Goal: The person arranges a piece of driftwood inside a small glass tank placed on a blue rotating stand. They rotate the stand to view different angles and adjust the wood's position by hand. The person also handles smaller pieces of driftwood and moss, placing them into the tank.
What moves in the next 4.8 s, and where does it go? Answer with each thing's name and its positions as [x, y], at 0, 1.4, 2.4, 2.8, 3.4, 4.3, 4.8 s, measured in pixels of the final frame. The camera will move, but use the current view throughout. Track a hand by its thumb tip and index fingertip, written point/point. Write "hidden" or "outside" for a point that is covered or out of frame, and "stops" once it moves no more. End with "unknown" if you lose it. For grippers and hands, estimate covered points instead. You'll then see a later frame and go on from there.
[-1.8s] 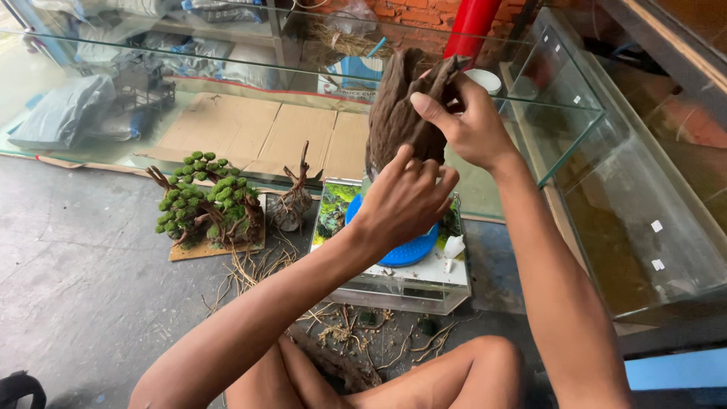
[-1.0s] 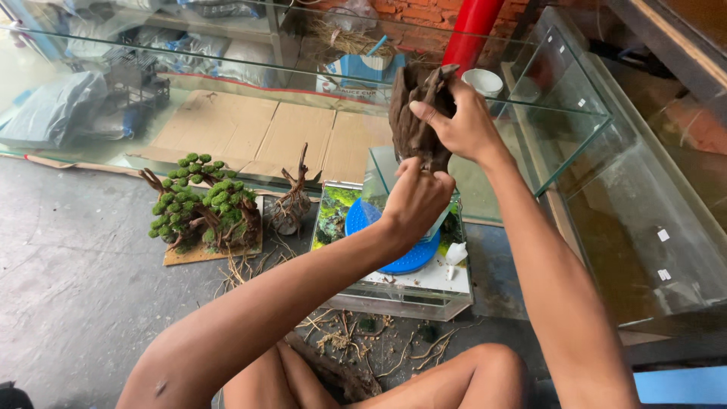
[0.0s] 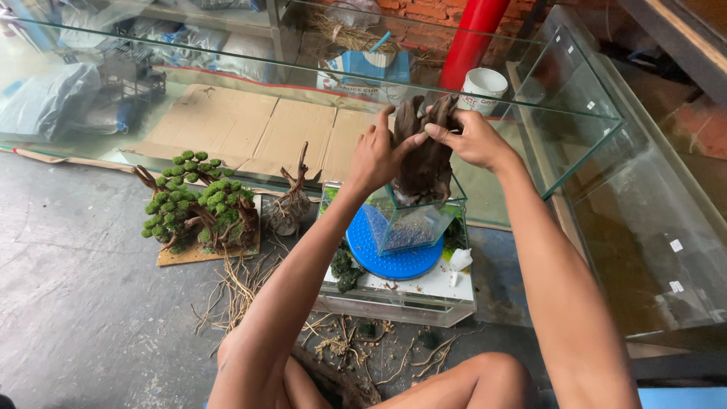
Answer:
large forked dark driftwood: [423, 151] [411, 170] [408, 181] [409, 184] [412, 184] [409, 177] [409, 177]
left hand: [426, 145]/[395, 117] [411, 149]/[389, 155] [406, 154]/[388, 164] [411, 157]/[388, 147] [415, 160]/[398, 138] [399, 189]/[387, 170] [398, 186]/[387, 168]
right hand: [425, 129]/[431, 137] [411, 157]/[412, 159] [412, 155]/[425, 137] [418, 155]/[429, 140] [425, 154]/[435, 140] [445, 189]/[456, 173] [445, 187]/[453, 174]

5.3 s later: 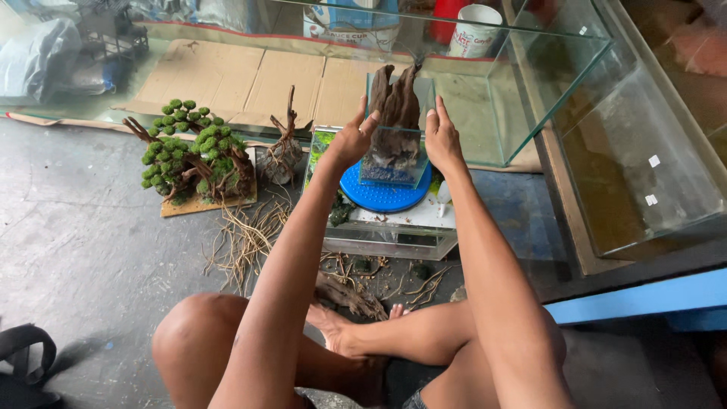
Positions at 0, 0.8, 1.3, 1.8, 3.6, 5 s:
long flat driftwood piece: [345, 298] [345, 298] [345, 298] [345, 298] [345, 298] [360, 282]
left hand: [385, 114]/[372, 97] [387, 122]/[371, 98] [386, 120]/[371, 97] [316, 329]/[317, 322] [215, 317]/[225, 346] [340, 293]/[338, 276]
right hand: [432, 115]/[438, 99] [427, 120]/[436, 101] [428, 122]/[437, 103] [432, 114]/[441, 94] [432, 121]/[433, 110] [390, 277]/[391, 271]

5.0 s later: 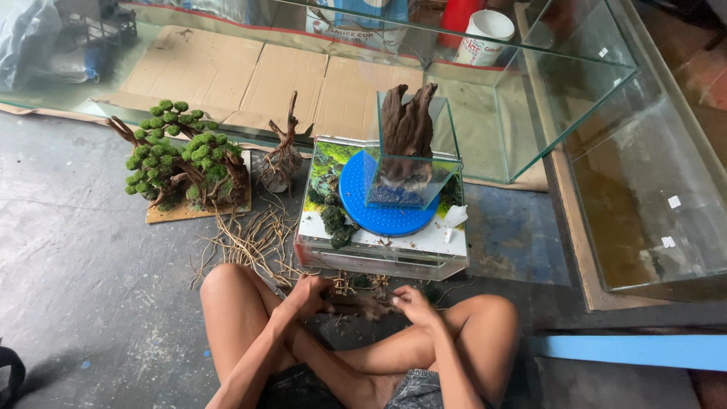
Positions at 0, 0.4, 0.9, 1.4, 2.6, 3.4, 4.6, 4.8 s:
long flat driftwood piece: [357, 304] [363, 291] [348, 292] [338, 296] [341, 295] [340, 292] [333, 275] [332, 277]
left hand: [336, 320]/[334, 301] [339, 292]/[332, 282] [318, 278]/[319, 267] [357, 335]/[355, 336] [366, 324]/[365, 323] [370, 348]/[363, 346] [352, 318]/[361, 301] [369, 335]/[369, 332]
right hand: [389, 303]/[390, 295] [410, 282]/[410, 284] [395, 297]/[398, 295] [385, 307]/[388, 300] [387, 314]/[391, 307] [389, 305]/[392, 300] [384, 273]/[386, 281] [391, 277]/[391, 283]

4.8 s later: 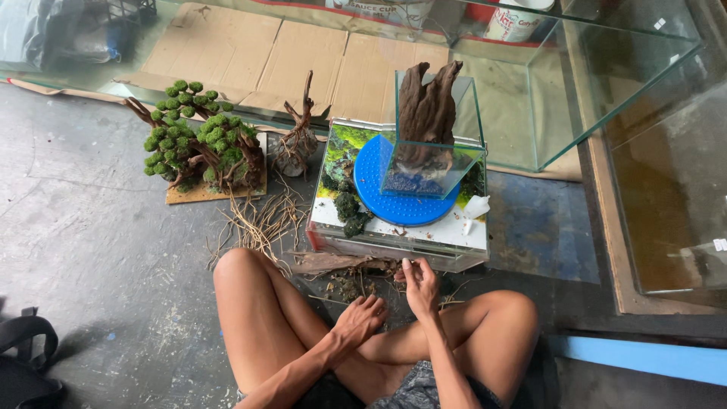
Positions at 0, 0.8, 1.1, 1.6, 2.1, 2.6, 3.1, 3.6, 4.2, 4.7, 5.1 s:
long flat driftwood piece: [346, 265] [404, 263] [400, 253] [405, 268] [405, 269] [403, 270] [402, 271] [402, 271] [395, 254] [399, 254] [391, 251]
left hand: [382, 324]/[382, 322] [375, 264]/[377, 281] [365, 238]/[368, 244] [366, 246]/[374, 252] [373, 265]/[370, 268] [370, 264]/[367, 265] [371, 265]/[369, 270] [370, 266]/[373, 267] [336, 287]/[338, 282] [387, 288]/[390, 282] [377, 294]/[382, 294]
right hand: [407, 269]/[406, 274] [467, 271]/[462, 268] [448, 272]/[447, 275] [445, 286]/[449, 285] [466, 279]/[462, 281] [464, 279]/[461, 283] [463, 280]/[460, 282] [461, 279]/[461, 279] [441, 255]/[436, 264] [433, 266]/[442, 262] [411, 283]/[413, 276]

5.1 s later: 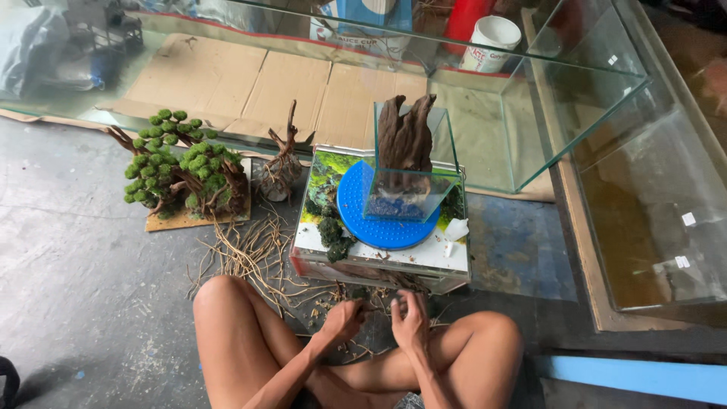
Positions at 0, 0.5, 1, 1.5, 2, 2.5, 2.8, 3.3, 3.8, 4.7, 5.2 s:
tiny driftwood fragment: [401, 304] [372, 314] [370, 314] [372, 316] [407, 274] [438, 121] [425, 137] [425, 154] [420, 157] [425, 151] [420, 165]
left hand: [364, 319]/[368, 319] [373, 326]/[367, 330] [375, 324]/[371, 330] [378, 328]/[371, 332] [380, 322]/[376, 324] [381, 323]/[376, 329] [382, 325]/[375, 329] [381, 336]/[377, 334] [380, 345]/[374, 335] stops
right hand: [397, 307]/[399, 299] [375, 311]/[378, 318] [373, 316]/[376, 319] [374, 312]/[374, 321] [406, 288]/[402, 287] [438, 137]/[442, 138] [427, 154]/[429, 159] [429, 167]/[427, 163] [421, 169]/[423, 165] [426, 162]/[427, 156] [419, 160]/[422, 172]

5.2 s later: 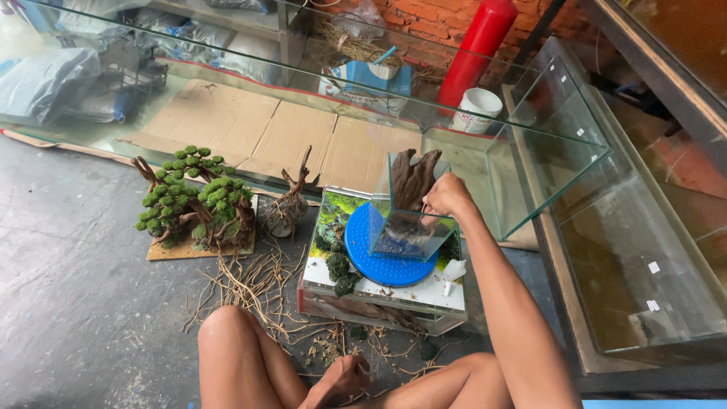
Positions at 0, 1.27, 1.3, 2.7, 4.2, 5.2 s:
left hand: [376, 385]/[370, 378] [421, 212]/[416, 205] [421, 214]/[416, 207] [454, 186]/[438, 155] [436, 252]/[422, 241] [456, 241]/[425, 232]
right hand: [423, 205]/[426, 215] [439, 200]/[433, 199] [437, 200]/[432, 197] [439, 208]/[430, 207] [429, 206]/[425, 201] [441, 212]/[448, 224]

